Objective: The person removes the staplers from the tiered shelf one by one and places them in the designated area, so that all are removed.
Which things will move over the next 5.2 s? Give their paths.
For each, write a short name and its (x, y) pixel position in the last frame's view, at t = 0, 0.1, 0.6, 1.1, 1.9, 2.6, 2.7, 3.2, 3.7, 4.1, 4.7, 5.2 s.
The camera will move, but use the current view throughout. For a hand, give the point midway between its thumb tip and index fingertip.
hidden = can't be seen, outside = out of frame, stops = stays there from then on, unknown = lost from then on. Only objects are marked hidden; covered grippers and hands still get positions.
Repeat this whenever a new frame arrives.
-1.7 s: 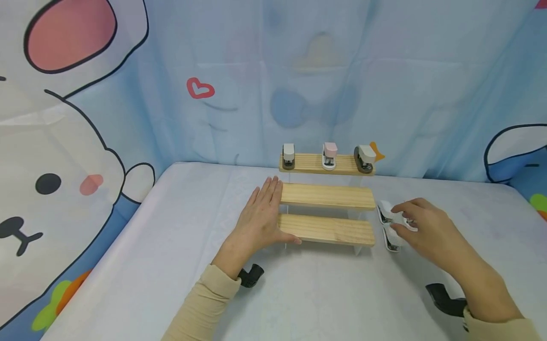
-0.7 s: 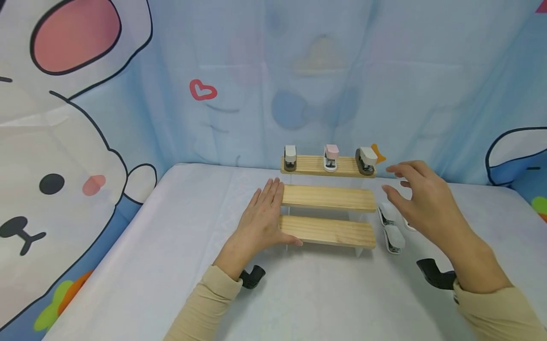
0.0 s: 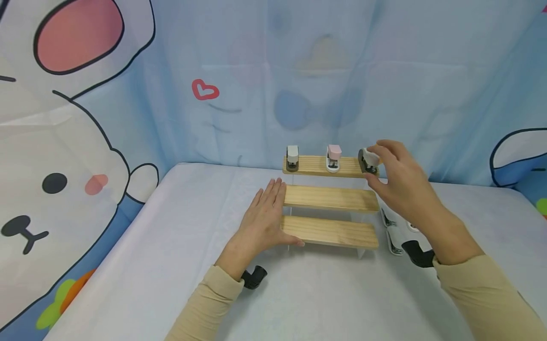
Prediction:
gray-green mini stapler: (369, 160) (369, 160) (367, 162) (367, 163) (376, 163) (392, 173) (394, 174) (405, 183) (414, 194) (420, 205) (431, 214) (433, 225)
right hand: (380, 164) (378, 163) (370, 161) (370, 162) (378, 162) (393, 169) (395, 171) (405, 180) (413, 191) (419, 201) (428, 209) (430, 220)

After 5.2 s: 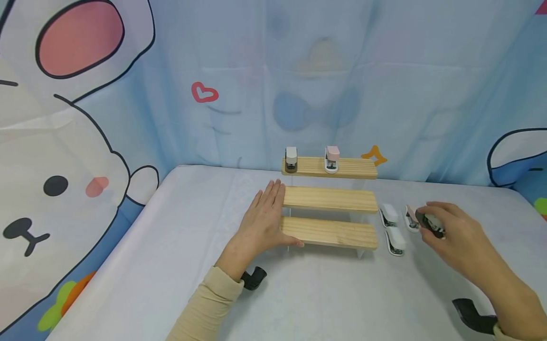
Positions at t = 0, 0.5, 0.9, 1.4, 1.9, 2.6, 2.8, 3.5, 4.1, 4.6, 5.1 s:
gray-green mini stapler: (432, 224) (429, 234) (425, 239) (423, 242) (422, 245) stops
right hand: (428, 220) (428, 231) (426, 239) (426, 244) (427, 248) (427, 243) (426, 242) (423, 213) (406, 194) (391, 187) (378, 179)

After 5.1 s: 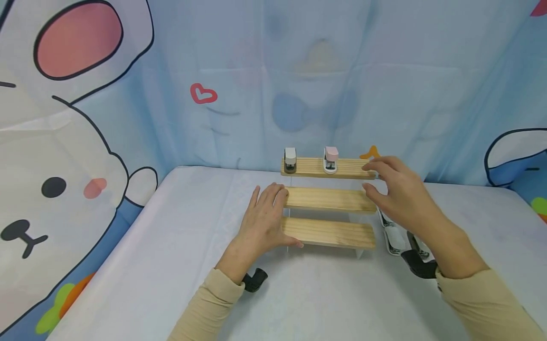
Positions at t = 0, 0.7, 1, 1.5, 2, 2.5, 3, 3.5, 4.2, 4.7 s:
pink and white mini stapler: (331, 159) (331, 159) (331, 159) (330, 159) (329, 160) (332, 162) (339, 164) (355, 167) (379, 175) (391, 182)
right hand: (376, 180) (357, 168) (352, 163) (341, 161) (335, 162) (338, 162) (345, 162) (360, 165) (383, 174) (393, 178)

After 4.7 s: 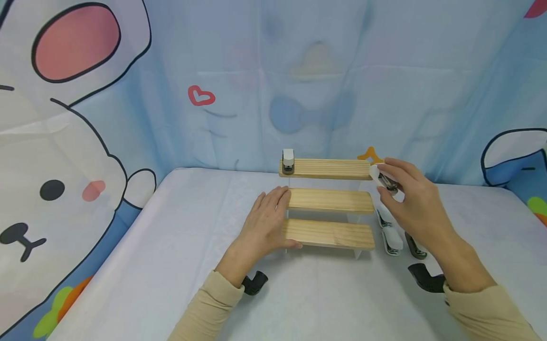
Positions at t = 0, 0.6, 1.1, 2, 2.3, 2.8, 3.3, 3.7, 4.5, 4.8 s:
pink and white mini stapler: (388, 183) (401, 192) (415, 202) (440, 215) (451, 221) (457, 232) (454, 243) (451, 247) (448, 249) (447, 248)
right hand: (391, 179) (404, 188) (417, 197) (445, 209) (453, 214) (456, 226) (454, 239) stops

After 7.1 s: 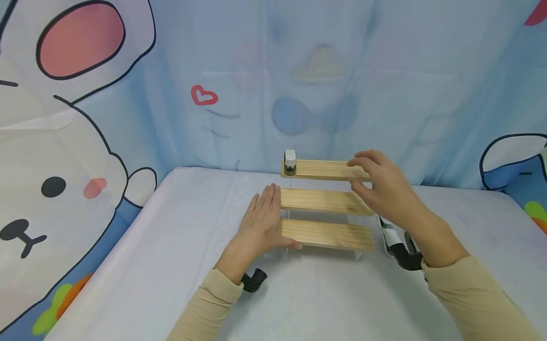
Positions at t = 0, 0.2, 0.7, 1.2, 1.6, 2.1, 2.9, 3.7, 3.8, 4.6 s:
gray-green mini stapler: (290, 162) (290, 162) (290, 162) (290, 162) (290, 162) (293, 161) (303, 162) (342, 169) (343, 170) (370, 186)
right hand: (362, 174) (353, 169) (335, 165) (318, 164) (307, 160) (300, 164) (313, 161) (350, 169) (352, 170) (380, 186)

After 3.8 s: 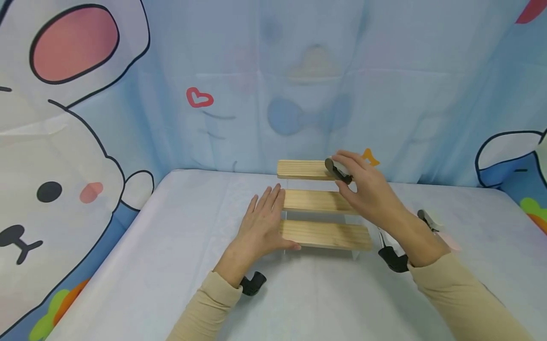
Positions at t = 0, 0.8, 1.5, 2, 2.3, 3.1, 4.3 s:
gray-green mini stapler: (339, 170) (366, 185) (388, 203) (399, 216) (402, 228) (403, 253) (397, 272)
right hand: (348, 170) (375, 186) (395, 203) (405, 216) (407, 227) (406, 255) (402, 274)

